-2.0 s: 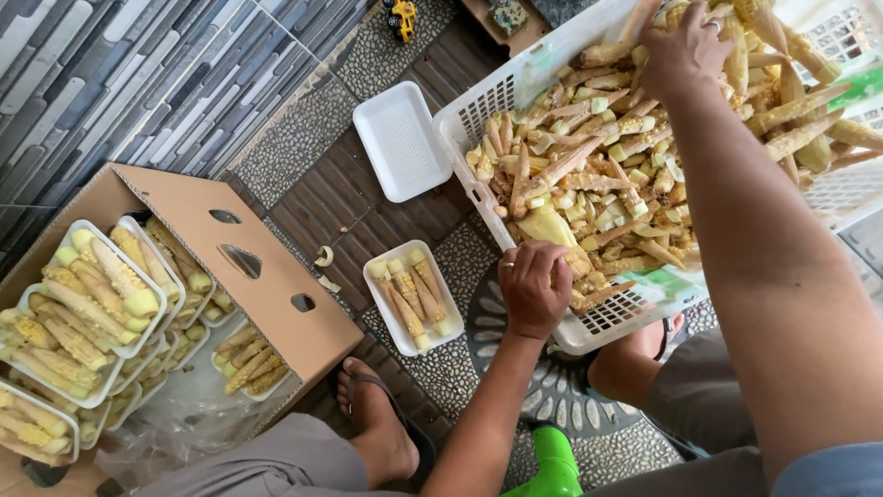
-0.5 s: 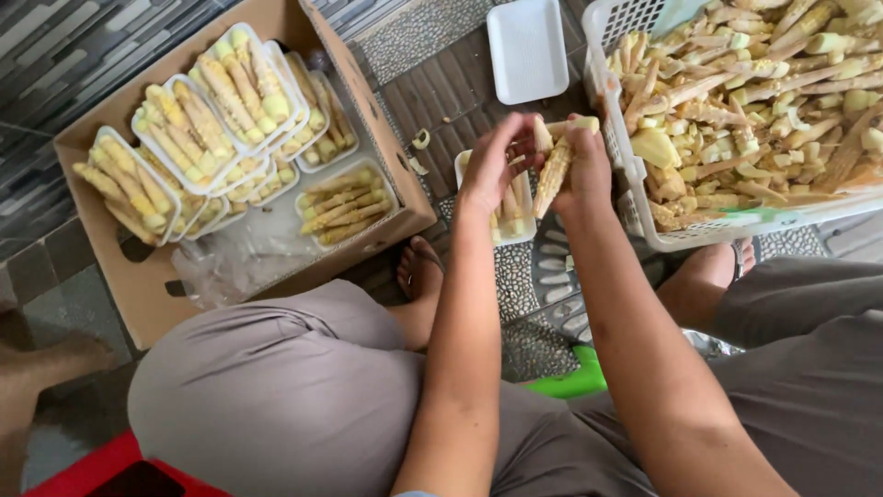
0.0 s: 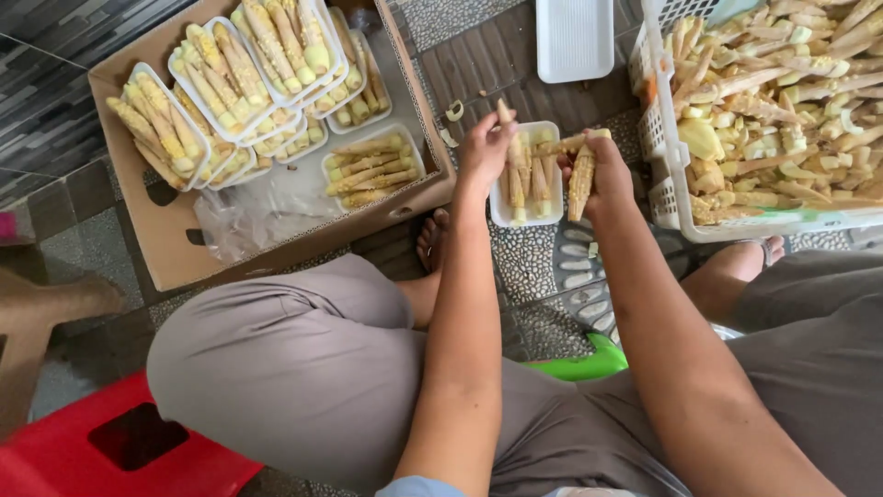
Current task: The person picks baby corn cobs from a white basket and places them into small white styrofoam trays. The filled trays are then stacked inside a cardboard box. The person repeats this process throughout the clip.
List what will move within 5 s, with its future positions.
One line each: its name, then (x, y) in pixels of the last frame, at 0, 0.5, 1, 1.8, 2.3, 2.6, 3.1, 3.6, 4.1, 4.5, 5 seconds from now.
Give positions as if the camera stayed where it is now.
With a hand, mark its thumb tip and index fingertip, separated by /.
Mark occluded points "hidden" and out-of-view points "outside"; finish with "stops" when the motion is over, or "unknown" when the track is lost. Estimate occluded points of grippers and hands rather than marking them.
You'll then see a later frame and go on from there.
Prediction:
small baby corn cob: (505, 115) (501, 176) (499, 181) hidden hidden hidden hidden hidden hidden hidden hidden
slender baby corn cob: (571, 142) (560, 168) (555, 174) (564, 165) (532, 156) (535, 152) hidden hidden hidden hidden hidden
thick baby corn cob: (581, 182) (563, 206) (563, 212) (572, 209) (579, 206) (587, 207) (576, 199) (523, 177) (509, 153) stops
yellow baby corn cob: hidden hidden hidden hidden hidden hidden (593, 167) (582, 180) (575, 168) (562, 178) (561, 180)
left hand: (518, 129)/(516, 118) (504, 192)/(491, 182) (498, 191)/(492, 187) (551, 186)/(544, 178) (539, 170)/(531, 168) (546, 169)/(536, 169) (576, 159)/(563, 169) (523, 162)/(511, 152) (516, 158)/(512, 163) (532, 186)/(515, 181) (540, 189)/(519, 179)
right hand: (588, 140)/(588, 135) (564, 164)/(567, 157) (562, 167)/(565, 162) (571, 160)/(569, 151) (584, 158)/(592, 154) (594, 158)/(601, 156) (598, 155)/(602, 155) (581, 168)/(610, 159) (578, 173)/(590, 176) (566, 196)/(576, 186) (564, 201)/(570, 182)

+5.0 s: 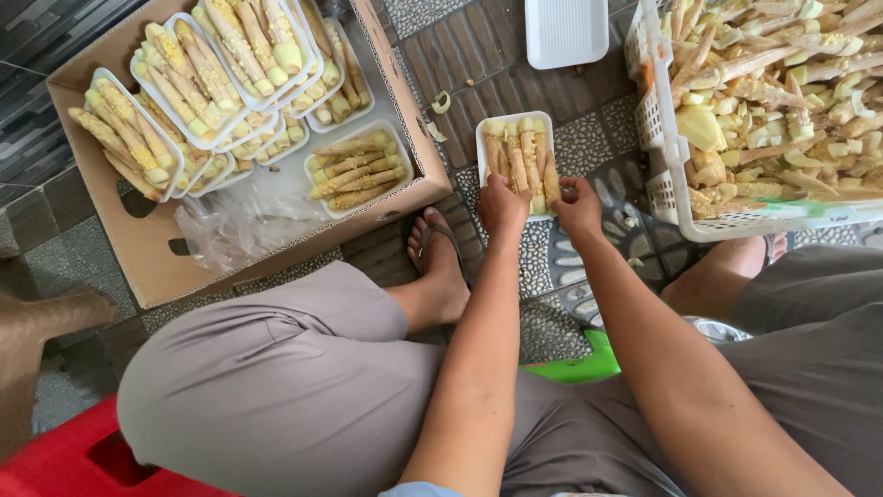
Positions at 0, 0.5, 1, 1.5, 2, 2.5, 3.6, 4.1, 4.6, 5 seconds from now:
white styrofoam tray: (516, 166) (516, 166) (518, 169) (522, 170) (533, 112) (527, 47) (235, 23) (238, 32) (240, 31) (241, 24)
yellow baby corn cob: (550, 181) (551, 180) (550, 183) (554, 181) (572, 125) (574, 68) hidden hidden hidden hidden
left hand: (529, 194)/(507, 183) (526, 187)/(509, 179) (481, 196)/(478, 188) (487, 197)/(487, 185) (491, 150)/(489, 128) (464, 94)/(463, 71) (206, 75)/(199, 58) (204, 75)/(199, 60) (203, 75)/(195, 58) (172, 33)/(148, 16)
right hand: (554, 204)/(560, 183) (549, 199)/(563, 179) (559, 189)/(561, 178) (561, 190)/(562, 175) (583, 139)/(582, 121) (594, 70)/(582, 52) (273, 0)/outside (274, 18)/(262, 12) (288, 18)/(295, 10) (322, 14)/(327, 8)

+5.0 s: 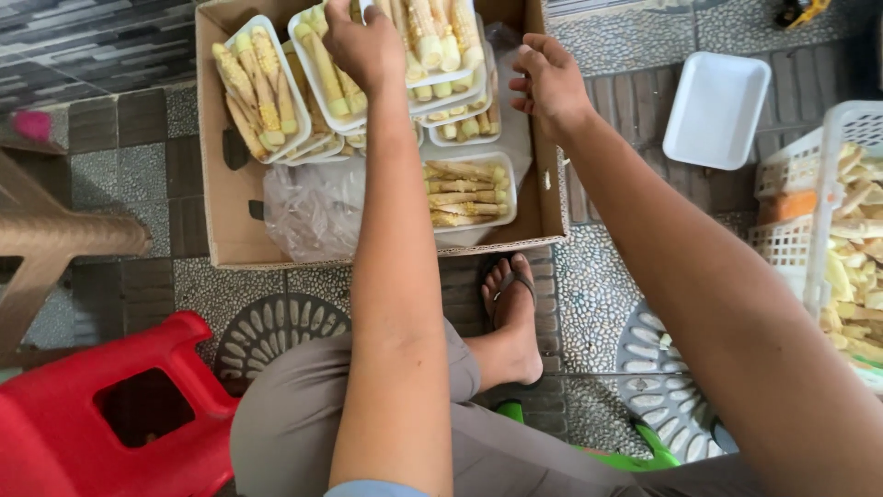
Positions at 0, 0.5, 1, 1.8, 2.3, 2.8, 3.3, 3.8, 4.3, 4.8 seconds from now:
white styrofoam tray: (716, 110) (716, 110) (707, 112) (691, 154) (644, 250) (658, 270) stops
left hand: (365, 13)/outside (677, 9)/(654, 32) (680, 133)/(670, 129) (640, 183)/(630, 168) (601, 285)/(599, 285) (687, 207)/(667, 204) outside outside outside outside
right hand: (525, 48)/(521, 41) (688, 98)/(687, 91) (696, 164)/(719, 152) (705, 203)/(693, 206) (666, 277)/(664, 280) (701, 253)/(694, 237) outside outside outside outside

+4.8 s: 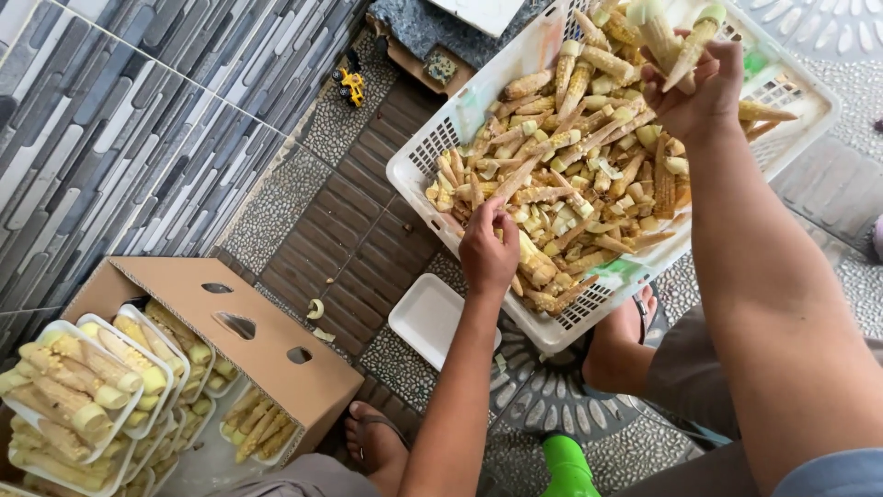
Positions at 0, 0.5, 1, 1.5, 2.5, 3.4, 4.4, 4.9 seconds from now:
white styrofoam tray: (437, 323) (437, 323) (437, 323) (437, 323) (437, 323) (437, 323) (430, 339) (424, 344)
pair of baby corn cobs: (679, 46) (602, 166) (587, 176) (587, 176) hidden hidden hidden hidden
handful of baby corn cobs: hidden hidden hidden hidden (583, 161) (547, 216) (444, 325) (446, 325)
left hand: (504, 216)/(505, 202) (507, 216)/(508, 202) (509, 216)/(509, 203) (510, 218)/(510, 205) (511, 224)/(513, 215) (505, 211)/(498, 204) (414, 325)/(403, 332) (402, 350)/(386, 348)
right hand: (699, 48)/(672, 37) (604, 115)/(590, 116) (624, 80)/(614, 75) (647, 7)/(650, 9) (586, 176)/(598, 153) (554, 234)/(557, 201) (434, 314)/(450, 299) (437, 318)/(452, 303)

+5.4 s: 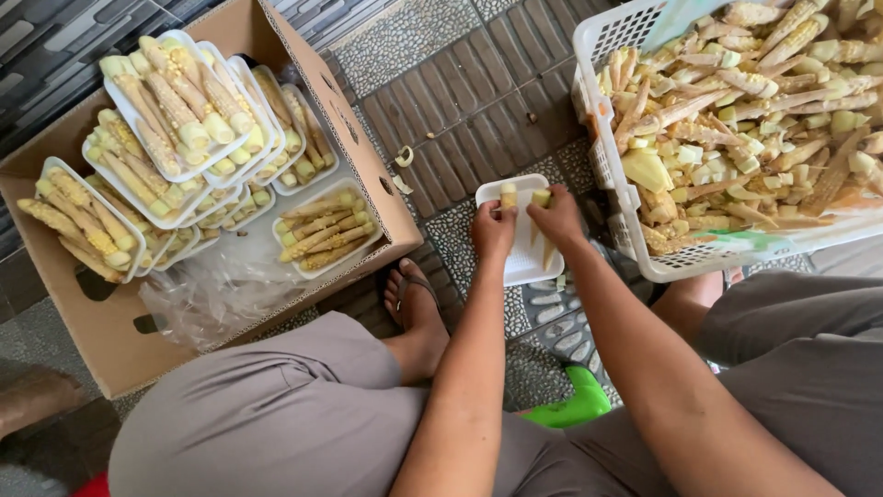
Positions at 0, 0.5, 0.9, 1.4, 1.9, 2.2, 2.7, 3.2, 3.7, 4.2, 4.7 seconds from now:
handful of baby corn cobs: (538, 224) (530, 204) (531, 200) (537, 217) (526, 224) stops
left hand: (513, 207)/(501, 202) (523, 212)/(509, 205) (525, 210)/(513, 201) (524, 203)/(513, 199) (512, 203)/(503, 200) (506, 225)/(496, 221) (504, 223)/(500, 219) (564, 166)/(561, 155) (666, 183)/(678, 163) (673, 182)/(682, 168) (660, 180)/(674, 165)
right hand: (528, 207)/(541, 195) (533, 200)/(550, 185) (536, 200)/(549, 188) (556, 175)/(553, 174) (572, 167)/(556, 173) (570, 187)/(566, 190) (549, 219)/(548, 211) (566, 148)/(561, 141) (732, 104)/(727, 90) (779, 93)/(773, 90) outside

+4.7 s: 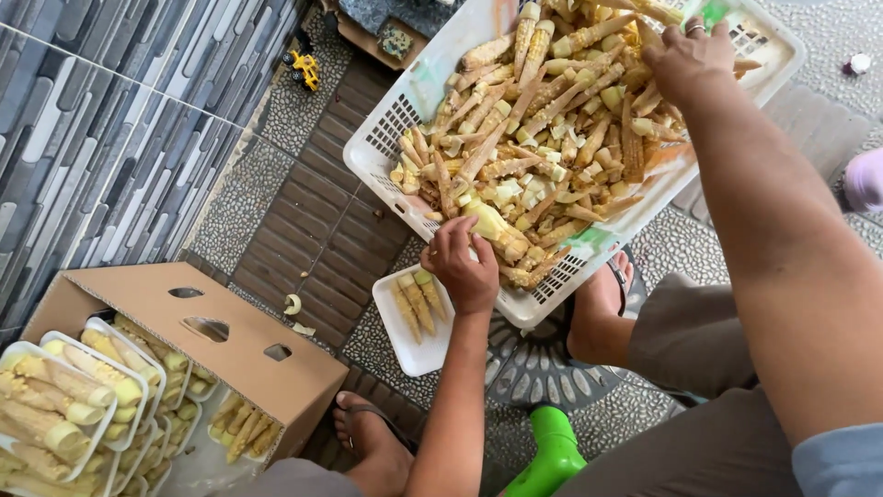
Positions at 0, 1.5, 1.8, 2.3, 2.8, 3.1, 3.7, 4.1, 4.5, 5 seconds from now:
plump baby corn cob: hidden (443, 196) (403, 276) (375, 331) (387, 317) (387, 310) (385, 305) hidden hidden hidden
yellow baby corn cob: hidden hidden (396, 242) (400, 305) (446, 322) (439, 322) (417, 321) (386, 314) (406, 305) (401, 309)
tapered baby corn cob: hidden hidden (416, 230) (418, 302) (457, 316) (452, 313) (441, 310) (445, 312) (437, 333) (446, 339)
left hand: (475, 237)/(478, 220) (408, 238)/(390, 213) (384, 283)/(381, 257) (384, 355)/(368, 342) (400, 337)/(388, 333) (397, 330)/(384, 325) (401, 323)/(396, 315) (379, 328)/(382, 322) (409, 324)/(404, 320) (420, 340)/(409, 334)
right hand: (669, 96)/(646, 53) (447, 201)/(438, 197) (396, 276)/(399, 260) (391, 311)/(402, 318) (437, 334)/(446, 322) (443, 328)/(450, 318) (429, 328)/(436, 314) (436, 317)/(447, 305) (437, 342)/(441, 322) (435, 342)/(439, 317)

